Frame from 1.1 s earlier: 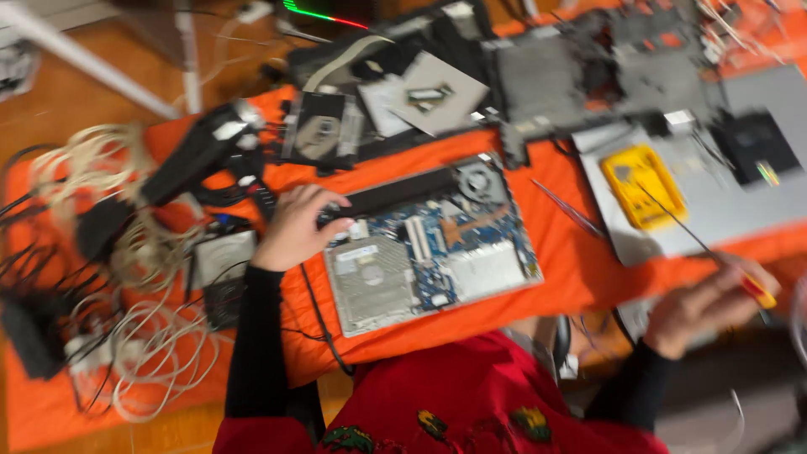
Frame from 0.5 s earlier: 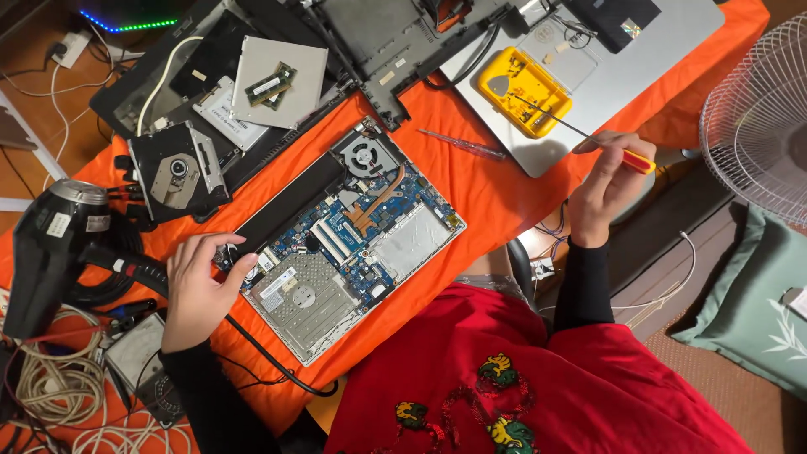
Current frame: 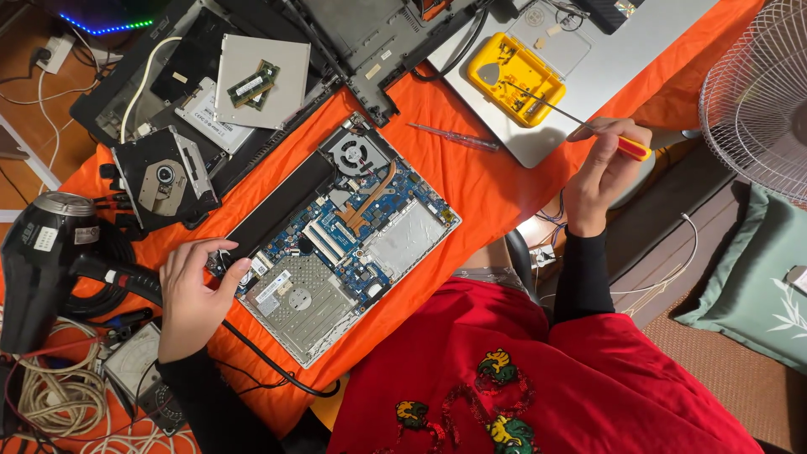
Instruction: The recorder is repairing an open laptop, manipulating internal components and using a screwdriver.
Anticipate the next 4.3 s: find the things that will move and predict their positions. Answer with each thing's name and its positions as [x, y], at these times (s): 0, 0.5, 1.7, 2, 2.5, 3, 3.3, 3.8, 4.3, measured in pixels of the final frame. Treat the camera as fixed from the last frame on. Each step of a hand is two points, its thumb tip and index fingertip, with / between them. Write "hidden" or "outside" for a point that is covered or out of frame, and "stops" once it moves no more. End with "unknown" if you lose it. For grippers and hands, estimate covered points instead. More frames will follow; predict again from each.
long screwdriver with red and yellow handle: [584, 124] [585, 122] [585, 82] [528, 61] [346, 101] [278, 170] [285, 185] [284, 207] [285, 211]
left hand: [249, 262]/[233, 245] [247, 263]/[233, 244] [243, 260]/[222, 239] [250, 261]/[226, 230] [253, 260]/[234, 233] [253, 254]/[223, 231] [261, 253]/[231, 235] stops
right hand: [608, 134]/[605, 132] [608, 133]/[605, 131] [645, 84]/[623, 86] [590, 48]/[565, 66] [386, 53]/[380, 74] [289, 129]/[293, 140] [287, 149]/[300, 161] [280, 190]/[292, 189] [281, 197]/[290, 195]

